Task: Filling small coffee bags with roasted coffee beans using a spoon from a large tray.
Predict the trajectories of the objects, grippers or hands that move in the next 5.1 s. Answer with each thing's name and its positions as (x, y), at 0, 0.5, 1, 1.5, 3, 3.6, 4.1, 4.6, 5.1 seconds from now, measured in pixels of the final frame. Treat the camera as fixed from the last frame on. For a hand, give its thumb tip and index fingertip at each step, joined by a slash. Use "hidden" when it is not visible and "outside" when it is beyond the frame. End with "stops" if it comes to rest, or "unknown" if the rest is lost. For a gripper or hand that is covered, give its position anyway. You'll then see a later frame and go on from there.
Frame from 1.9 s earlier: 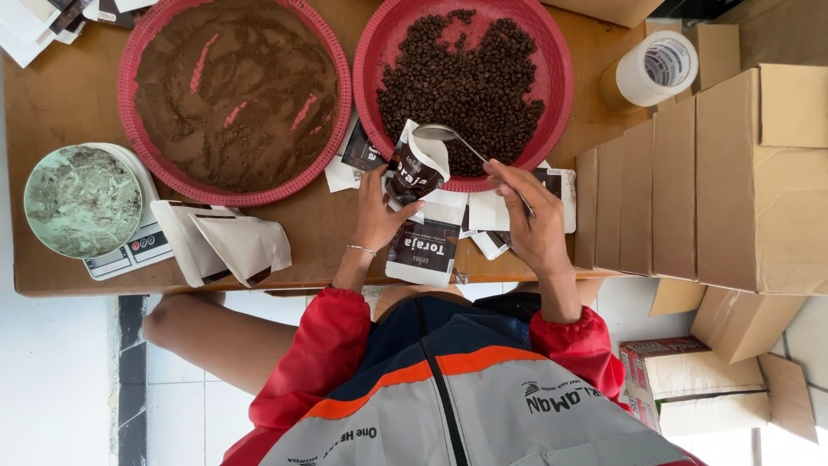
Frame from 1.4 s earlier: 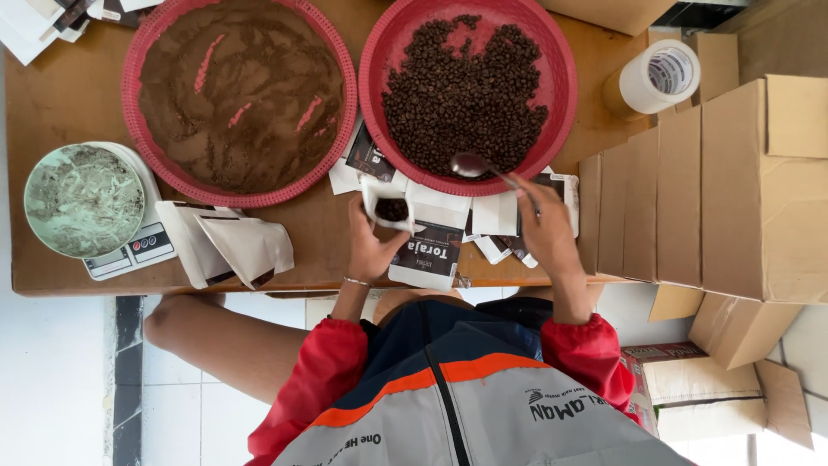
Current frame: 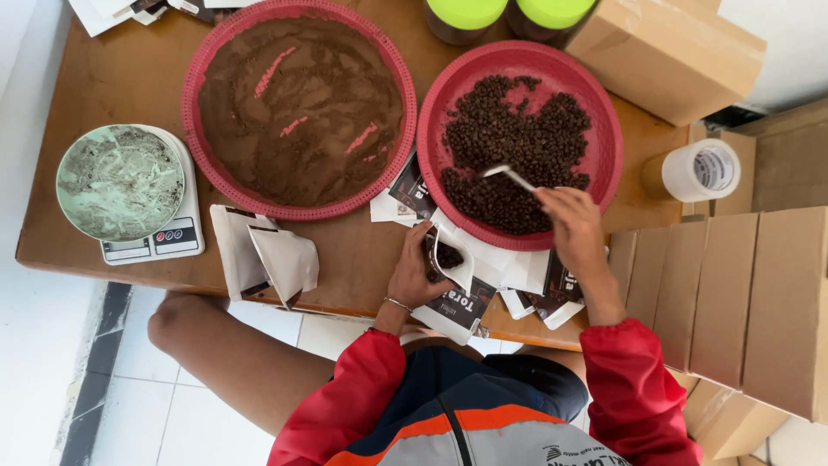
metal spoon: (515, 179) (557, 228) (535, 227) (493, 191) (516, 171) (497, 161) (502, 164) (539, 213) (532, 248)
right hand: (547, 206)/(533, 193) (596, 257)/(595, 239) (577, 228)/(571, 233) (538, 182)/(536, 198) (545, 178)/(547, 190) (526, 165)/(525, 177) (531, 172)/(533, 183) (578, 230)/(585, 238) (553, 284)/(565, 289)

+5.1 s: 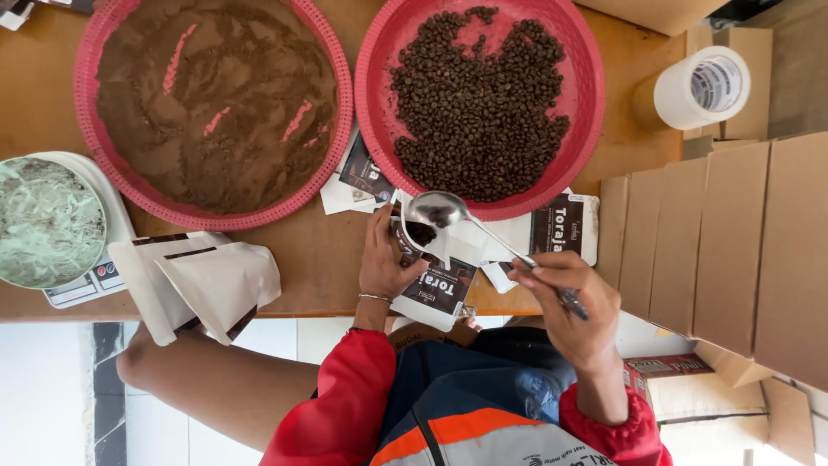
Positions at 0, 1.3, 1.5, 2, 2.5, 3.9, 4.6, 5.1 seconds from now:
metal spoon: (489, 233) (477, 137) (484, 149) (535, 150) (525, 145) (506, 220) (534, 211) (498, 185)
right hand: (518, 272)/(532, 277) (520, 132)/(518, 144) (528, 146)/(525, 157) (584, 147)/(580, 160) (571, 133)/(566, 144) (558, 274)/(553, 265) (587, 222)/(564, 228) (527, 197)/(515, 196)

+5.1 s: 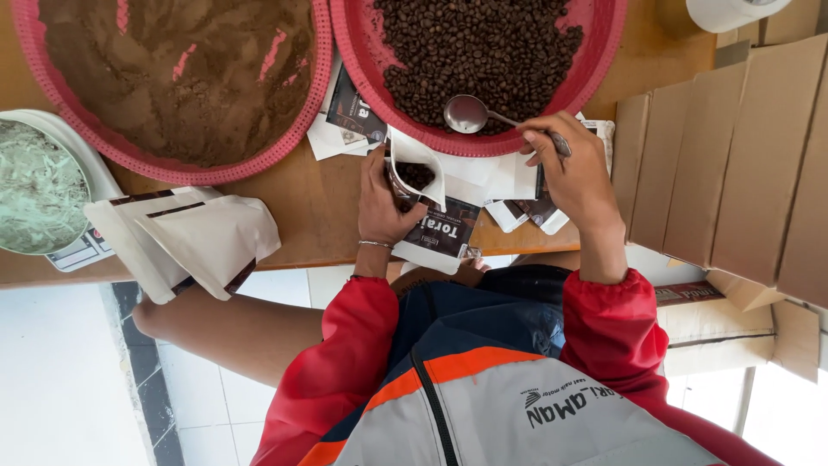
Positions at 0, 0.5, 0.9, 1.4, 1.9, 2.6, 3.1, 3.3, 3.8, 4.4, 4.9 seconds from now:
metal spoon: (499, 116) (490, 115) (490, 116) (510, 120) (485, 158) (560, 121) (525, 71) (608, 52) (572, 90) (520, 83) (548, 54)
open brown and white Toraja coffee pouch: (414, 176) (414, 175) (414, 175) (416, 173) (422, 168) (412, 172) (402, 175) (404, 175) (424, 190) stops
right hand: (532, 128)/(519, 128) (519, 136)/(506, 132) (534, 124)/(517, 125) (574, 118)/(546, 128) (540, 189)/(518, 184) (609, 140)/(584, 132) (552, 112)/(549, 86) (625, 96)/(621, 73) (594, 123)/(583, 111) (560, 113)/(540, 98) (576, 108)/(570, 81)

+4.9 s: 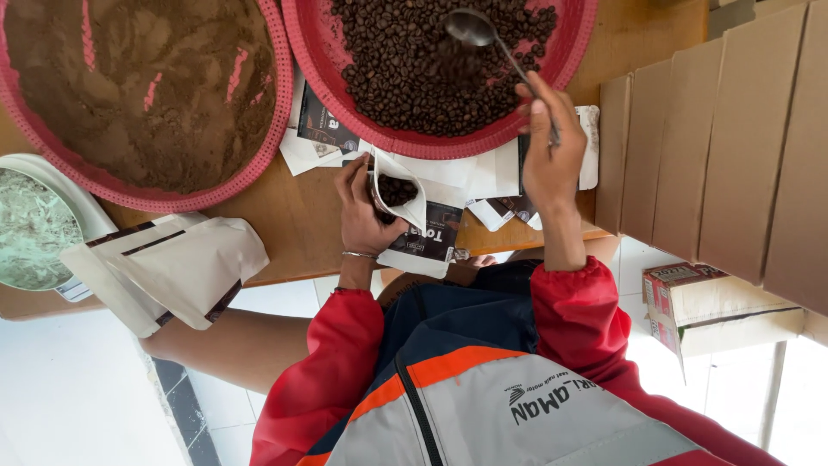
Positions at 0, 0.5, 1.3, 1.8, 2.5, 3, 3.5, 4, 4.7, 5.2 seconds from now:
metal spoon: (505, 49) (556, 52) (495, 41) (587, 15) (497, 67) (515, 35) (579, 16) (497, 92) (498, 41) (515, 61)
right hand: (539, 104)/(532, 75) (575, 84)/(564, 68) (532, 86)/(517, 61) (594, 43)/(594, 13) (539, 79)/(513, 69) (560, 72)/(541, 50) (603, 52)/(595, 26) (533, 104)/(509, 92) (540, 73)/(519, 52) (567, 89)/(545, 75)

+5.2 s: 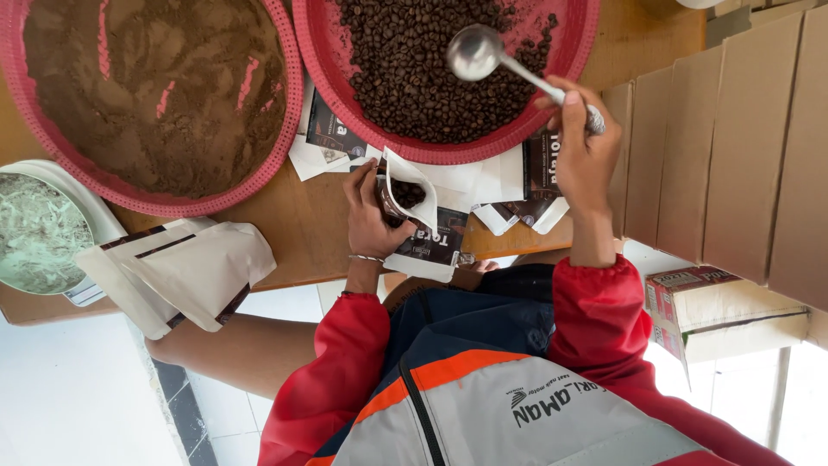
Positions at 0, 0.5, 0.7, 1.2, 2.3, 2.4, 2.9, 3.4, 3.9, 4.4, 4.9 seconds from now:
metal spoon: (517, 69) (498, 55) (531, 47) (476, 115) (529, 2) outside (508, 70) (466, 114) (515, 68) (531, 44) (494, 96)
right hand: (569, 95)/(547, 81) (528, 87)/(515, 72) (575, 72)/(557, 59) (520, 125)/(500, 117) (561, 9)/outside outside (556, 72)/(537, 71) (513, 118)/(495, 118) (572, 67)/(550, 70) (581, 65)/(562, 58) (534, 114)/(517, 105)

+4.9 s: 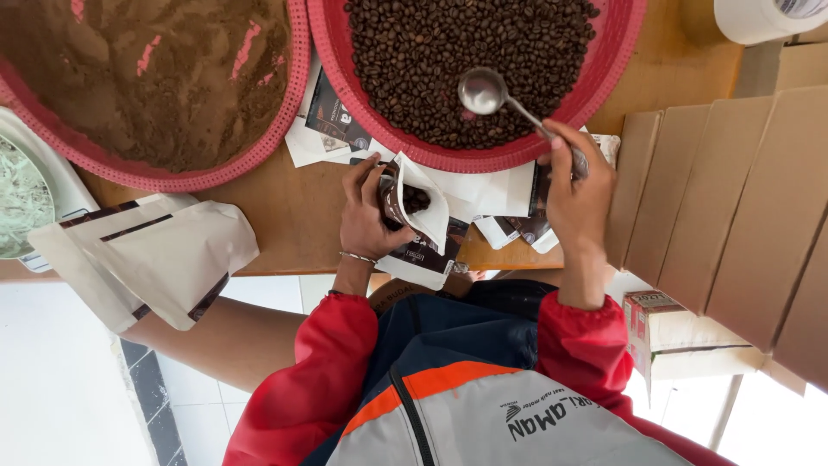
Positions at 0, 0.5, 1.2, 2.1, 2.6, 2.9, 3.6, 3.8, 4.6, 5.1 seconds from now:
metal spoon: (520, 111) (493, 119) (487, 109) (475, 96) (490, 113) (486, 100) (473, 104) (481, 109) (487, 126) (462, 115)
right hand: (560, 138)/(543, 125) (543, 131)/(522, 131) (533, 119)/(513, 116) (515, 113)/(498, 104) (534, 125)/(518, 122) (525, 112)/(510, 107) (510, 115)/(496, 110) (534, 121)/(515, 114) (531, 149)/(516, 141) (495, 124)/(487, 121)

